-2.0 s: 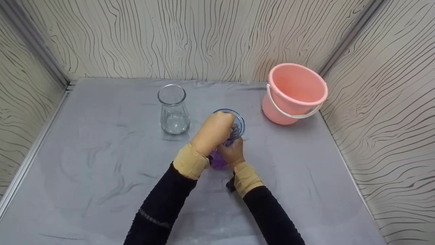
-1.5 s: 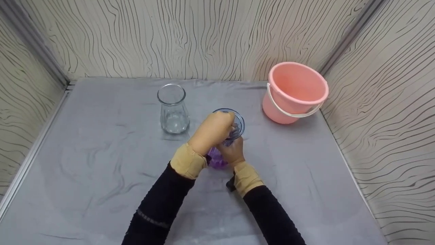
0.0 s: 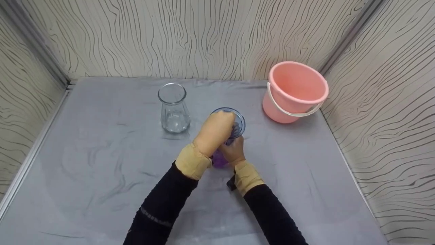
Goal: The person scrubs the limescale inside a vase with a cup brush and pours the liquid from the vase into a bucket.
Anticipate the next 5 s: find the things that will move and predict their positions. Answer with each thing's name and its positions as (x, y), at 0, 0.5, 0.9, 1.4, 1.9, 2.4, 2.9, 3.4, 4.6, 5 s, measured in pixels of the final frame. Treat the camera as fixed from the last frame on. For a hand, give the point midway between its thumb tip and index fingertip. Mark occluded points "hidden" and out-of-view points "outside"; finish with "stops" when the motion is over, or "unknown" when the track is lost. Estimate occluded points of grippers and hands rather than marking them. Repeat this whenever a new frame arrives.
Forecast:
pink-handled cup brush with white sponge head: hidden hidden hidden hidden hidden hidden hidden (233, 123) (227, 128) (222, 123)
left hand: (236, 129) (239, 131) (239, 130) (236, 130) (239, 132) (240, 132) (241, 130) (243, 128) (239, 121) (228, 114)

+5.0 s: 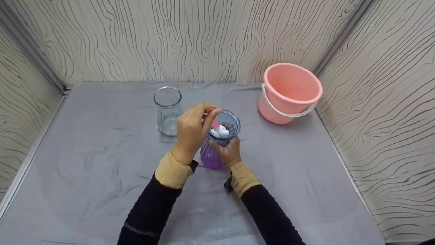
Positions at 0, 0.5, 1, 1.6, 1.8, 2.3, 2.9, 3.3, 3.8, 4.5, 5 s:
pink-handled cup brush with white sponge head: (216, 125) (210, 121) (200, 118) (181, 116) (180, 118) (169, 124) (158, 137) (155, 144) (155, 148) stops
left hand: (222, 116) (206, 111) (178, 107) (152, 116) (150, 122) (142, 135) (133, 148) (132, 154) (134, 157) (138, 160) (137, 160)

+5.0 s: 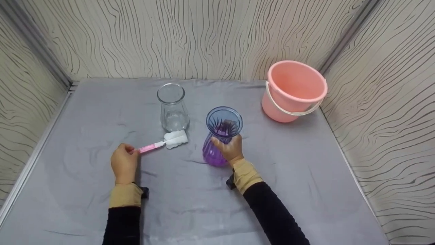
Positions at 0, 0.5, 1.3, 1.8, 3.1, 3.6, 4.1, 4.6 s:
blue and purple ribbed glass vase: (220, 139) (220, 139) (220, 139) (220, 138) (222, 136) (227, 132) (229, 125) (235, 116)
left hand: (140, 156) (142, 157) (188, 143) (219, 154) (225, 149) (226, 145) (221, 141) (218, 139)
right hand: (223, 138) (222, 138) (223, 137) (223, 137) (222, 140) (228, 134) (235, 122) (241, 115)

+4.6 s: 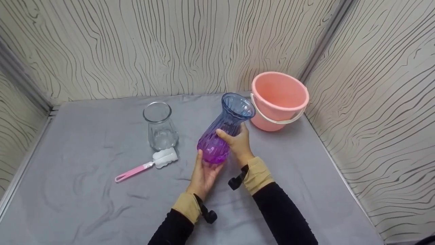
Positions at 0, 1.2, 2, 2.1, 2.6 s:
blue and purple ribbed glass vase: (224, 130) (241, 113) (249, 109) (250, 108) hidden
left hand: (208, 153) (217, 137) (227, 132) (229, 132) unknown
right hand: (229, 128) (254, 106) (261, 100) (263, 100) unknown

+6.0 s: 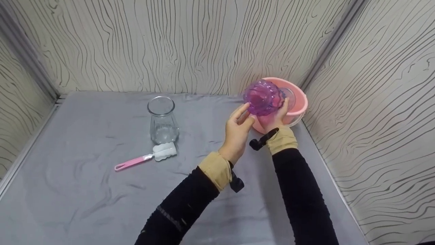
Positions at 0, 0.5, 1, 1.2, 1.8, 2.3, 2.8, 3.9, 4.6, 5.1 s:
blue and purple ribbed glass vase: hidden (267, 99) (260, 103) (257, 106) (244, 109) (228, 114) (218, 118) (212, 121) (208, 117) (209, 116)

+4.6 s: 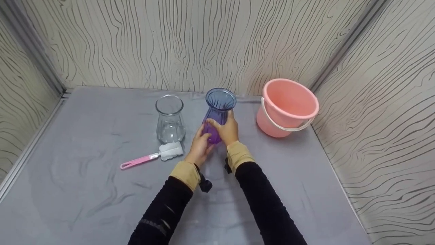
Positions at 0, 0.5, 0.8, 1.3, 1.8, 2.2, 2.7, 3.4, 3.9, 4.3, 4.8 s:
left hand: (212, 136) (212, 137) (212, 137) (212, 134) (181, 136) (166, 132) (171, 128) (174, 124) (175, 125) (177, 128) (179, 127)
right hand: (223, 118) (223, 118) (224, 118) (224, 119) (225, 119) (224, 124) (207, 135) (184, 120) (180, 120) (180, 123) (184, 125)

